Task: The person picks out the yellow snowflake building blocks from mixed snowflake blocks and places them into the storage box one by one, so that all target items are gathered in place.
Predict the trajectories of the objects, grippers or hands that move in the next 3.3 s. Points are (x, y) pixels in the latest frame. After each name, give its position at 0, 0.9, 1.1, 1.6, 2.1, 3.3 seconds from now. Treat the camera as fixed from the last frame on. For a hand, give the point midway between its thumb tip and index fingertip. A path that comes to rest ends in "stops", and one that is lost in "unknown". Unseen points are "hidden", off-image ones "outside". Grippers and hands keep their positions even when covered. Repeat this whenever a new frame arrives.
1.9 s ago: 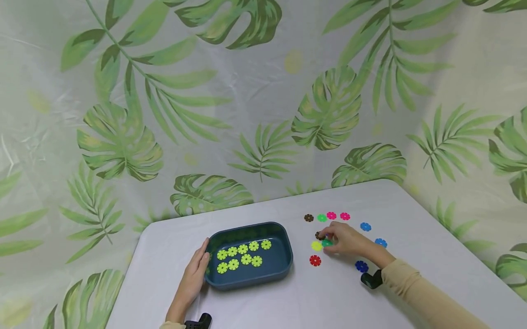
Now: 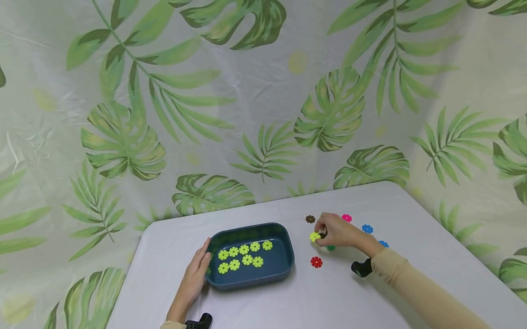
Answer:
yellow snowflake block: (315, 237) (277, 239) (273, 246) (267, 251) (267, 255) (268, 260)
right hand: (318, 237) (281, 239) (276, 245) (272, 250) (273, 254) (270, 257)

